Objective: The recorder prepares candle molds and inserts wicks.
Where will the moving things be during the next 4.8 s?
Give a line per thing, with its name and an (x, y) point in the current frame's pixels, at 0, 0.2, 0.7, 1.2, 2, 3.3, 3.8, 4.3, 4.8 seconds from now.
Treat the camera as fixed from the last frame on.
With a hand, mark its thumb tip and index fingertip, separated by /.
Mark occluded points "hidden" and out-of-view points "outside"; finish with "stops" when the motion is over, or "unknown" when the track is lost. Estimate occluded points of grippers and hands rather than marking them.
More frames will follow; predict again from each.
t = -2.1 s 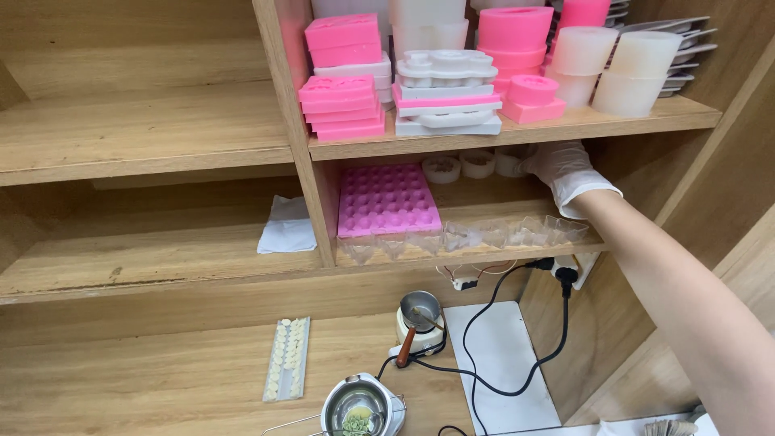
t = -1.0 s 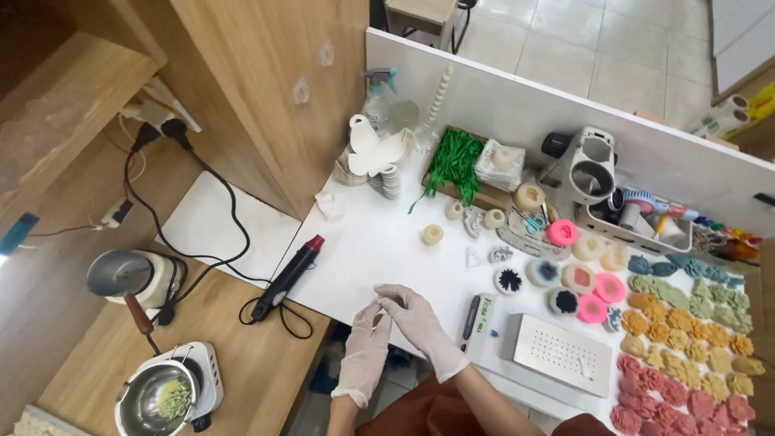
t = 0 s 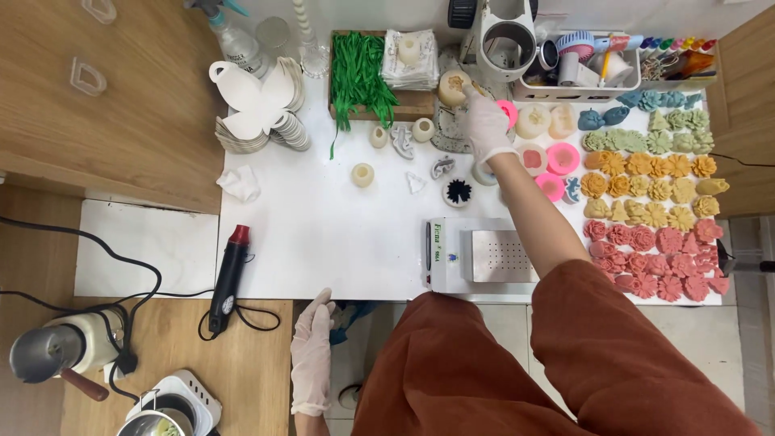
large round beige mold: (454, 87) (460, 85) (446, 114) (379, 303) (323, 378) outside outside outside outside
round pink silicone mold: (506, 114) (506, 114) (506, 114) (506, 114) (495, 97) (121, 278) outside outside outside
left hand: (323, 307)/(329, 293) (316, 328)/(324, 314) (309, 330)/(318, 317) (357, 311)/(360, 291) (354, 377)/(311, 350) outside outside outside outside
right hand: (459, 114)/(463, 89) (462, 99)/(465, 81) (446, 136)/(453, 119) (389, 327)/(375, 295) (485, 111)/(502, 89) (43, 418)/outside outside outside outside

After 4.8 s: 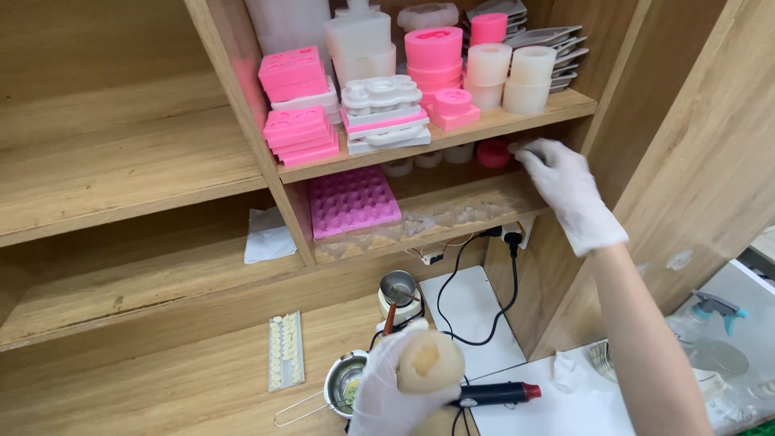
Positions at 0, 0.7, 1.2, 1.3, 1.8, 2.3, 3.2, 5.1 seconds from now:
large round beige mold: (429, 361) (480, 162) hidden hidden hidden hidden hidden (465, 145)
round cream silicone mold: outside outside outside outside outside outside outside (468, 226)
left hand: (454, 394)/(426, 333) (477, 180)/(448, 162) (488, 170)/(480, 170) (562, 198)/(538, 172) outside outside outside unknown
right hand: (524, 154)/(516, 148) outside outside outside outside outside outside (477, 256)/(481, 218)

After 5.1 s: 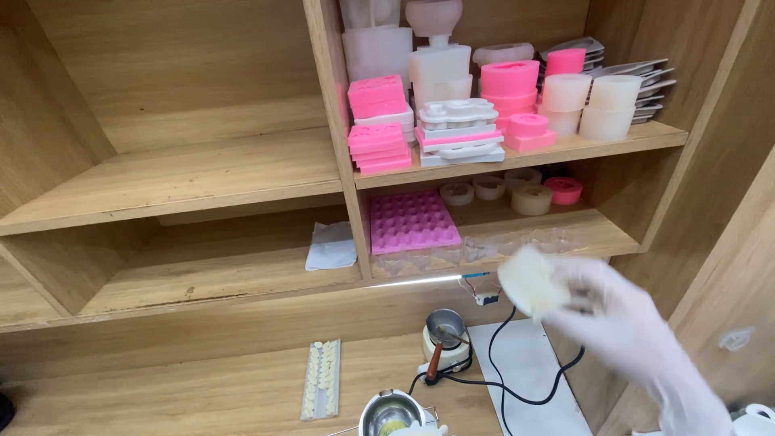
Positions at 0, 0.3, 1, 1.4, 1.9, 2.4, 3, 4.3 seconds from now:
round cream silicone mold: (532, 281) (494, 191) (490, 203) (490, 203) (490, 203) (490, 203) (490, 203) hidden
oblong cream silicone mold: hidden hidden hidden (435, 362) (465, 200) (455, 204) (467, 219) hidden
right hand: (540, 313)/(545, 274) (499, 210)/(509, 188) (480, 263)/(474, 239) (477, 393)/(460, 360) (469, 216)/(481, 204) (462, 220)/(469, 210) (583, 404)/(570, 388) outside

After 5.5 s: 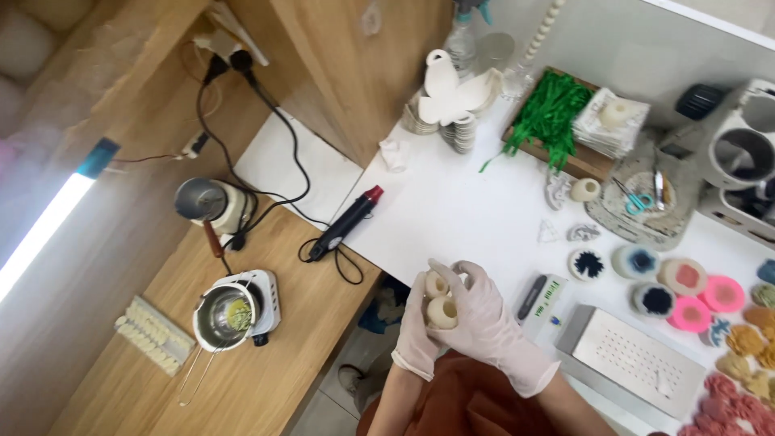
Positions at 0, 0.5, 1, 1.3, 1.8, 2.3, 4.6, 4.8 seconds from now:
small yellowish egg-shaped mold: (442, 312) (405, 324) (385, 340) (396, 333) (399, 337) (390, 359) hidden hidden
small slim cream mold: (436, 283) (398, 297) (382, 315) (389, 309) (384, 313) (374, 332) hidden hidden
small white egg-shaped mold: (585, 190) (583, 190) (584, 189) (570, 199) (416, 304) (405, 330) hidden hidden
long grey-white ornate mold: (557, 188) (557, 188) (557, 188) (557, 188) (557, 188) (557, 188) outside outside
left hand: (420, 275)/(444, 271) (388, 279)/(417, 288) (371, 295)/(397, 311) (385, 290)/(406, 305) (377, 293)/(402, 310) (368, 305)/(388, 330) unknown
right hand: (426, 325)/(433, 263) (584, 191)/(594, 177) (585, 193)/(589, 192) (562, 199)/(575, 197) (425, 314)/(433, 293) (563, 237)/(546, 225) outside outside

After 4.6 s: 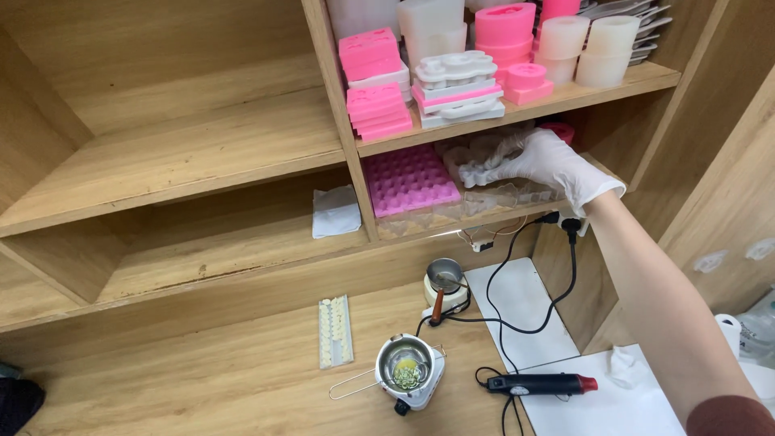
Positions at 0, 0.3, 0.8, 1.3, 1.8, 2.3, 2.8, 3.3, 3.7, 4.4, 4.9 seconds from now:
small yellowish egg-shaped mold: hidden hidden hidden outside outside outside (534, 418) (593, 150) (576, 150) (585, 152) (599, 145)
small slim cream mold: hidden hidden hidden outside (544, 422) outside (486, 396) (444, 405) (455, 404) (467, 391) (528, 314)
small white egg-shaped mold: hidden hidden hidden outside outside outside (525, 383) (479, 394) (490, 394) (506, 385) (576, 310)
long grey-white ornate mold: (480, 174) (472, 178) (473, 187) (487, 193) stops
right hand: (490, 177)/(499, 166) (485, 186)/(492, 177) (492, 180)/(482, 173) (556, 211)/(543, 199) outside outside outside/(563, 411) (603, 151)/(603, 134) (587, 146)/(585, 139) (599, 164)/(601, 130) (584, 338)/(582, 287)

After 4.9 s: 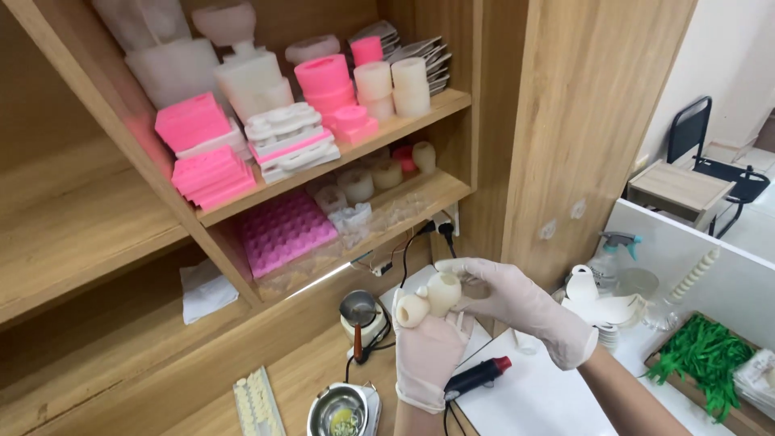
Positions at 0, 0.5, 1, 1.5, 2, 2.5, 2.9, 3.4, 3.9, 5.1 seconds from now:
small slim cream mold: (411, 310) (404, 304) (392, 326) (400, 328) (438, 291) (460, 172) (457, 173) (452, 180) stops
small white egg-shaped mold: (443, 291) (450, 163) (432, 155) (430, 158) (439, 165) stops
left hand: (425, 304)/(449, 295) (388, 289)/(414, 285) (378, 312)/(405, 310) (385, 311)/(411, 313) (474, 332)/(469, 309) (409, 334)/(437, 315) (411, 339)/(443, 322) (483, 377)/(507, 371) (506, 411)/(521, 413) outside
right hand: (456, 311)/(441, 270) (452, 179)/(454, 153) (430, 160)/(434, 152) (431, 156)/(433, 149) (442, 303)/(438, 266) (457, 179)/(465, 155) (453, 182)/(467, 161) (544, 381)/(543, 369) outside outside

